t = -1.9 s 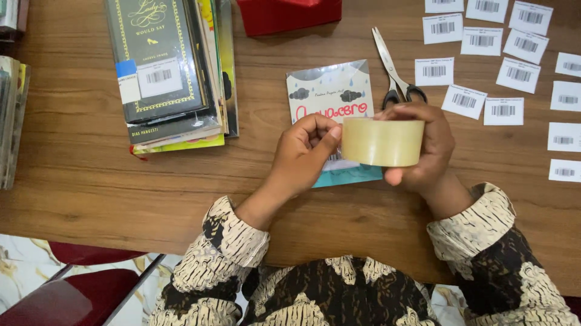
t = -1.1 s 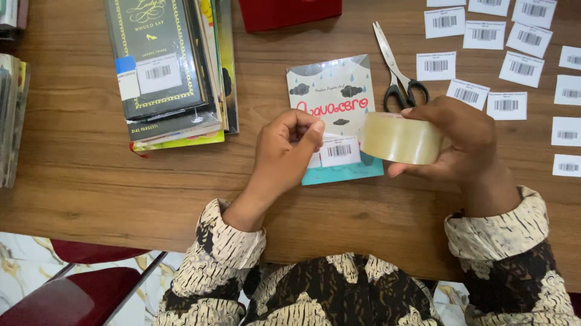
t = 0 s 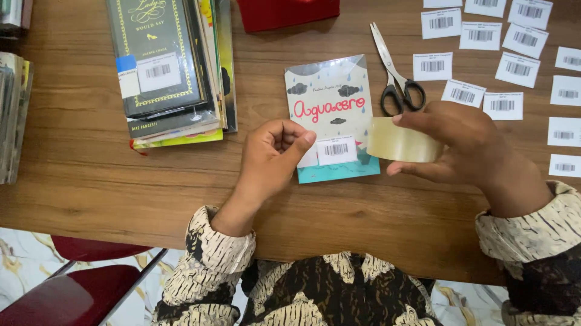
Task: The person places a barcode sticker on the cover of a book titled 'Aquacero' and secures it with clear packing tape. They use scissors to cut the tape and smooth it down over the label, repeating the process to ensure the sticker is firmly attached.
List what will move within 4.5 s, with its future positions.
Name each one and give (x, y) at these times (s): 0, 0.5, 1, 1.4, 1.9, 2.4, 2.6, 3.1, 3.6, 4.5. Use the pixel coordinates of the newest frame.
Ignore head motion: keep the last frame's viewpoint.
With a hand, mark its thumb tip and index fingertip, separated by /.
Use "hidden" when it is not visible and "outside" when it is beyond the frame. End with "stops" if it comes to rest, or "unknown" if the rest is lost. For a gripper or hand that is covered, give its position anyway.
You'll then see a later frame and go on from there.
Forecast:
clear packing tape roll: (405, 140) (403, 140) (404, 137) (403, 139) (403, 136) (399, 132) (396, 129) stops
left hand: (311, 135)/(306, 136) (309, 141)/(304, 144) stops
right hand: (393, 177)/(399, 123) (388, 175)/(383, 128) (397, 167)/(381, 118) (389, 168)/(381, 126) (386, 169)/(381, 128) (378, 152)/(375, 146) (383, 154)/(371, 148) (376, 148)/(363, 144) (380, 149)/(364, 147) (377, 155)/(360, 150)

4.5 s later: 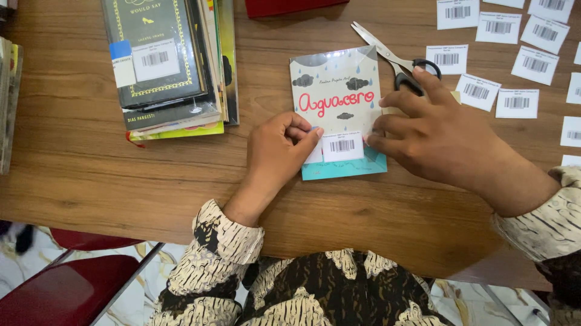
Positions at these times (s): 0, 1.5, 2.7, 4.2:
clear packing tape roll: (410, 115) (434, 105) (429, 105) (422, 97)
Aguacero book with rain-cloud cover: (338, 112) (338, 112) (344, 103) (346, 127)
left hand: (319, 132)/(310, 134) (376, 194)/(340, 116) (399, 145)/(386, 91) (387, 149)/(359, 88)
right hand: (388, 143)/(370, 138) (388, 145)/(370, 138) (442, 109)/(445, 64) (440, 74)/(453, 50)

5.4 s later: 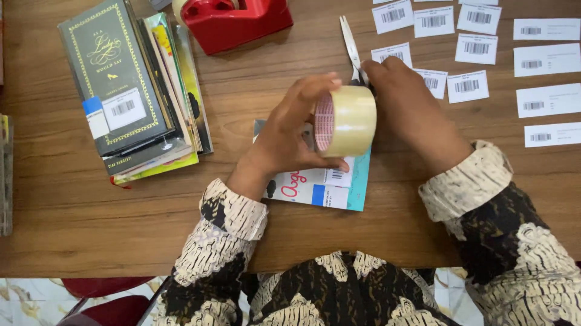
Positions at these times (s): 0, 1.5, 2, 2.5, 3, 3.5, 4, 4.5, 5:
clear packing tape roll: (346, 121) (334, 116) (330, 97) (328, 97) (327, 100) (327, 101) (326, 99) (324, 93) (298, 68)
black-handled scissors: (357, 65) (365, 124) (408, 95) (398, 153) (377, 135) (364, 133) (363, 132) (362, 129) (383, 94)
left hand: (348, 171)/(335, 85) (345, 161)/(316, 78) (331, 121)/(313, 73) (326, 112)/(312, 78) (325, 116)/(313, 80) (325, 121)/(310, 78) (325, 113)/(310, 79) (320, 107)/(308, 74) (288, 66)/(295, 66)
right hand: (374, 96)/(365, 79) (358, 124)/(353, 110) (431, 114)/(410, 95) (423, 176)/(410, 146) (392, 162)/(390, 123) (385, 142)/(375, 122) (387, 139)/(366, 127) (390, 143)/(378, 126) (372, 130)/(385, 75)

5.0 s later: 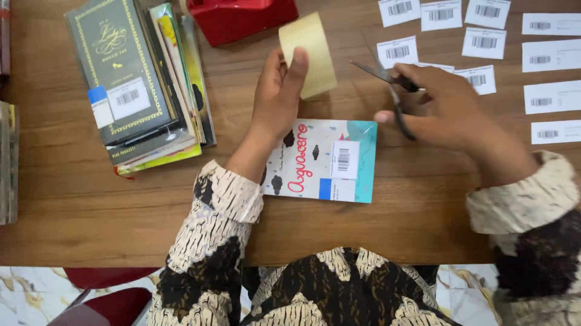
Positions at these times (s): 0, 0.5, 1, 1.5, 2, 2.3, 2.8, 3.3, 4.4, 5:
clear packing tape roll: (309, 56) (331, 27) (340, 32) (341, 38) stops
black-handled scissors: (392, 83) (360, 86) (350, 68) stops
Aguacero book with rain-cloud cover: (318, 159) (318, 159) (318, 159) (309, 142) (298, 122) (294, 126) stops
left hand: (299, 52)/(305, 55) (327, 13)/(319, 19) (312, 6)/(316, 42) (284, 142)/(274, 123) (284, 140)/(262, 87) (291, 150)/(246, 86) (288, 153)/(236, 85) (287, 147)/(237, 83) (300, 188)/(279, 116) (305, 191)/(265, 112)
right hand: (381, 119)/(395, 65) (360, 102)/(372, 90) (346, 89)/(358, 53) (354, 148)/(354, 124) (371, 127)/(364, 97) (288, 115)/(255, 66) (333, 68)/(302, 36) (326, 162)/(322, 121) (291, 216)/(280, 153) (277, 206)/(280, 142)

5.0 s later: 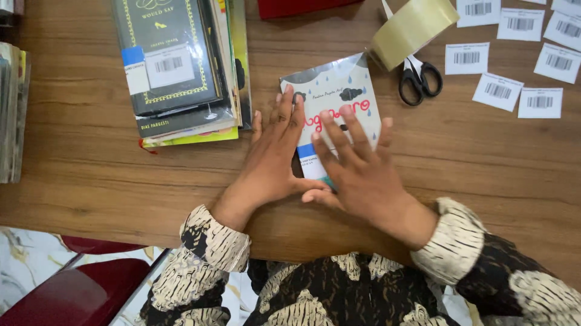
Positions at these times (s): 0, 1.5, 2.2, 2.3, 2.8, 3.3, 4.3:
left hand: (327, 190)/(301, 99) (329, 197)/(301, 95) (331, 194)/(306, 94) (332, 174)/(305, 93) (306, 161)/(306, 91) (308, 163)/(304, 90) (330, 149)/(308, 89)
right hand: (297, 203)/(313, 136) (342, 193)/(338, 136) (356, 189)/(363, 134) (360, 192)/(362, 145) (363, 187)/(373, 156) (319, 206)/(320, 158) (354, 190)/(369, 134)

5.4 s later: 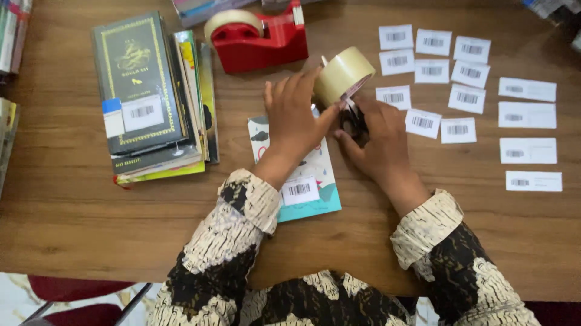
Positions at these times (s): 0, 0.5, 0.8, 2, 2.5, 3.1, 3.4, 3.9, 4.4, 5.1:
clear packing tape roll: (344, 76) (348, 71) (359, 89) (339, 150) (338, 155) (338, 178) (338, 189) (361, 188) (363, 186) (363, 192)
black-handled scissors: (352, 113) (363, 142) (369, 148) stops
left hand: (338, 111)/(317, 69) (342, 95)/(325, 63) (345, 115)/(343, 75) (305, 145)/(305, 141) (305, 150)/(303, 148) (303, 175)/(302, 169) (300, 180)/(301, 180) (289, 189)/(289, 192) (293, 195)/(289, 197) (280, 195)/(276, 199)
right hand: (338, 132)/(356, 98) (351, 169)/(370, 132) (368, 189)/(396, 152) (330, 152)/(353, 147) (330, 158)/(348, 138) (342, 203)/(348, 167) (356, 215)/(352, 182) (362, 199)/(358, 174) (374, 218)/(358, 162) (354, 219)/(349, 179)

